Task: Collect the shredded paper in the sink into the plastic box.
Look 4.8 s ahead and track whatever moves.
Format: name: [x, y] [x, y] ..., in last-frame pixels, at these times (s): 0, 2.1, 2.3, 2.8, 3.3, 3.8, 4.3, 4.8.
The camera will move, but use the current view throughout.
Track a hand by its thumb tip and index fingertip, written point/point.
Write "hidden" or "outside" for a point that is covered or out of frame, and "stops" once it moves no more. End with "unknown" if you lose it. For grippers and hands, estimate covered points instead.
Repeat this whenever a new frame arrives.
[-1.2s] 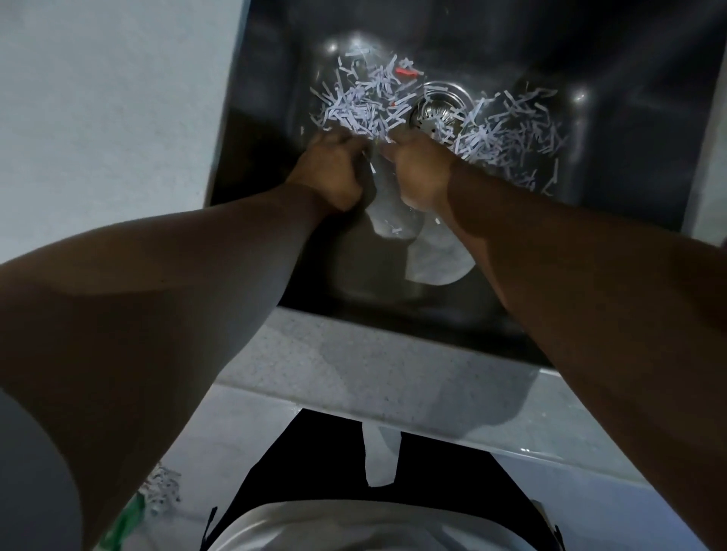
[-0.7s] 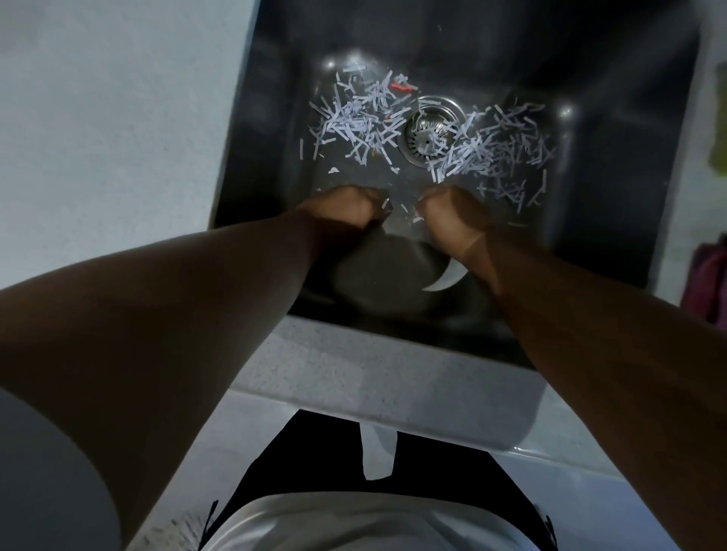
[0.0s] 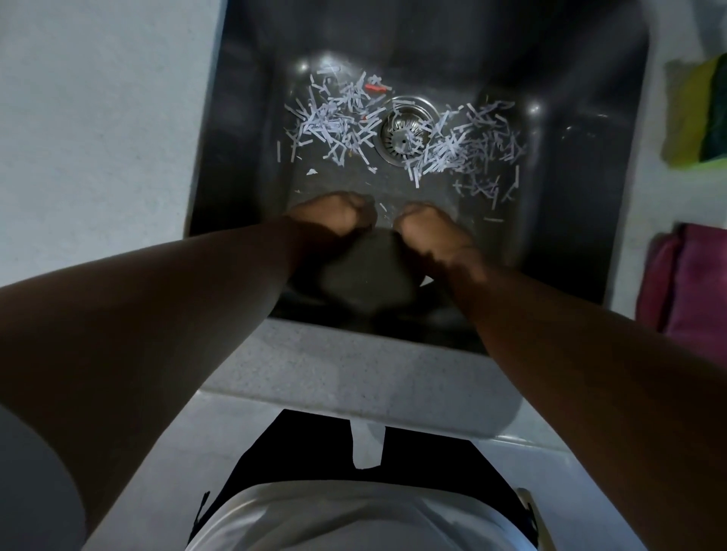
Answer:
bunch of shredded white paper: [378, 208] hidden [361, 208] [383, 208] [272, 296] [45, 458] [178, 408] [201, 388]
bunch of shredded white paper: hidden hidden [423, 226] [441, 213] [321, 265] [69, 445] [196, 387] [221, 378]
left hand: [372, 233]/[367, 222] [357, 229]/[361, 232] [352, 203]/[359, 208] [375, 197]/[386, 199] [265, 281]/[275, 277] [29, 445]/[38, 448] [172, 421]/[177, 406] [203, 388]/[200, 389]
right hand: [407, 232]/[402, 227] [393, 238]/[393, 236] [433, 224]/[422, 227] [437, 210]/[439, 204] [318, 254]/[313, 251] [47, 424]/[55, 443] [208, 391]/[189, 389] [220, 378]/[221, 378]

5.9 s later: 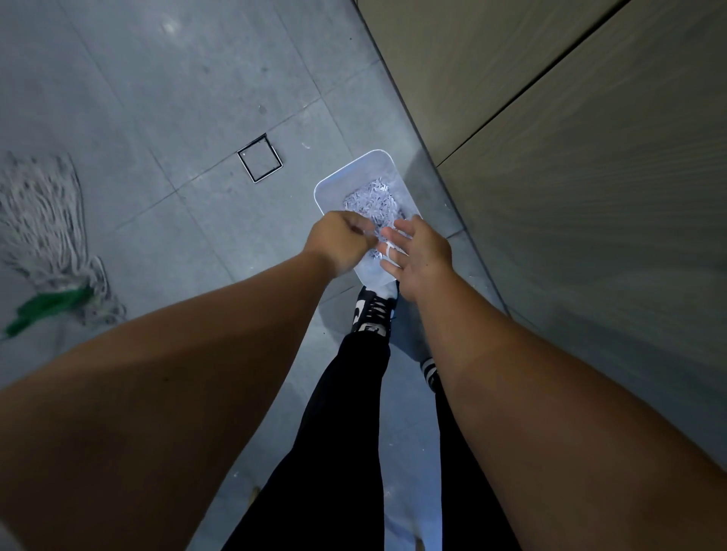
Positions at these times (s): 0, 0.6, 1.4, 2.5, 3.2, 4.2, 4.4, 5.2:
left hand: [373, 239]/[374, 233] [374, 225]/[376, 232] [347, 208]/[358, 202] [340, 213]/[352, 209] [385, 229]/[378, 235] unknown
right hand: [406, 219]/[387, 224] [443, 201]/[402, 209] [395, 237]/[390, 232] [389, 240]/[382, 235] [428, 214]/[397, 216] unknown

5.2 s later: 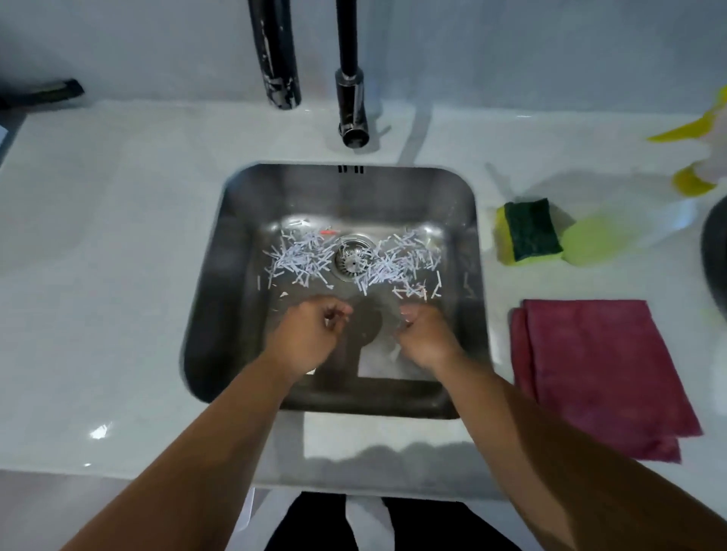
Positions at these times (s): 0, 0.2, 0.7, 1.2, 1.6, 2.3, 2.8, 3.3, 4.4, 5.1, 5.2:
bunch of shredded white paper: [366, 281] [366, 281] [379, 262] [377, 294] [386, 291] [367, 310] [332, 303] [283, 354] outside [188, 516] [183, 520]
bunch of shredded white paper: [404, 284] [404, 284] [409, 269] [407, 295] [401, 290] [408, 305] [395, 297] [345, 332] [156, 534] [212, 504] [208, 509]
left hand: [340, 321]/[352, 316] [354, 311]/[362, 310] [376, 288]/[383, 265] [368, 301]/[377, 291] [373, 320]/[386, 294] [360, 312]/[368, 314] [327, 305]/[333, 298] [282, 356]/[284, 347] [150, 550]/[143, 543] [194, 524]/[198, 515] [199, 521]/[191, 520]
right hand: [396, 330]/[397, 311] [415, 314]/[420, 296] [405, 300]/[408, 277] [423, 297]/[421, 293] [402, 308]/[399, 291] [413, 304]/[411, 302] [393, 299]/[397, 291] [347, 334]/[346, 322] [162, 534]/[154, 533] [223, 501]/[218, 503] [214, 504]/[216, 506]

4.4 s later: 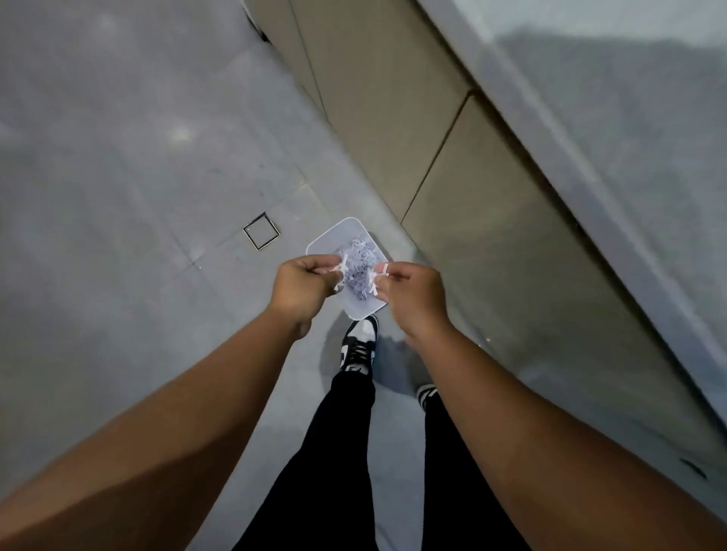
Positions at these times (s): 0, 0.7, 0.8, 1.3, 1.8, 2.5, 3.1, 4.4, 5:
bunch of shredded white paper: [377, 278] [364, 281] [361, 282] [361, 281] [360, 281] [370, 284] [369, 275] hidden hidden
left hand: [338, 277]/[340, 265] [337, 278]/[341, 274] [344, 281]/[343, 275] [334, 276]/[341, 271] [338, 268]/[343, 272] [359, 271]/[357, 276] [356, 272]/[359, 280] [361, 266]/[347, 277] [361, 280]/[354, 285]
right hand: [373, 281]/[373, 274] [369, 287]/[366, 284] [363, 282]/[365, 285] [361, 281]/[357, 278] [361, 278]/[356, 279] [393, 262]/[371, 270] [393, 254]/[369, 260] [404, 266]/[375, 269] [411, 267]/[381, 268]

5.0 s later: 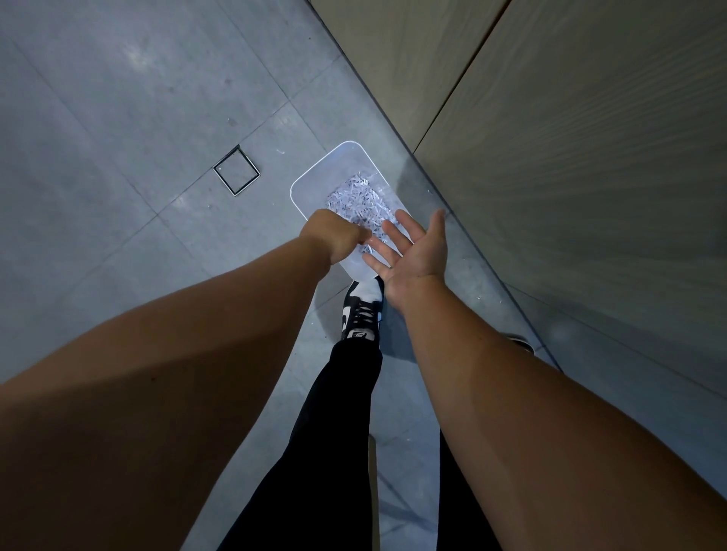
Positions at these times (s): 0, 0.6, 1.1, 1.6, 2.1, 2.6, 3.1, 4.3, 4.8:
left hand: [366, 229]/[357, 237] [343, 213]/[355, 211] [335, 212]/[356, 213] [320, 210]/[340, 210] [322, 195]/[343, 206] [316, 191]/[340, 202] [310, 189]/[334, 198] [466, 225]/[487, 229] unknown
right hand: [439, 209]/[393, 213] [424, 217]/[397, 225] [366, 233]/[364, 222] [365, 230]/[366, 240] [360, 237]/[360, 225] [350, 231]/[351, 229] [372, 225]/[372, 234] [559, 303]/[545, 263] unknown

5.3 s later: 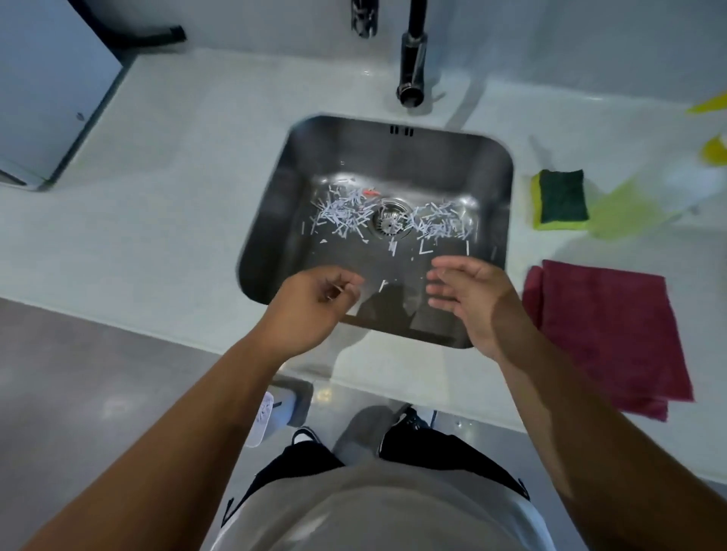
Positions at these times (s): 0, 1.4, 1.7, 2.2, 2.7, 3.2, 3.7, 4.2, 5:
small bunch of white paper strips: hidden [445, 282] [445, 275] [442, 279] [439, 275] [436, 270] [435, 261] [410, 264] [421, 261]
left hand: [356, 288]/[363, 284] [388, 275]/[385, 280] [365, 258]/[369, 259] [360, 251]/[363, 249] [366, 253]/[369, 253] [399, 249]/[392, 247] [374, 248]/[379, 252] [358, 260]/[360, 254] [382, 241]/[387, 240]
right hand: [438, 273]/[432, 267] [459, 281]/[461, 280] [451, 276]/[455, 276] [447, 277]/[446, 279] [462, 263]/[457, 262] [441, 262]/[445, 264] [441, 252]/[438, 256] [414, 269]/[416, 268] [428, 257]/[418, 251]

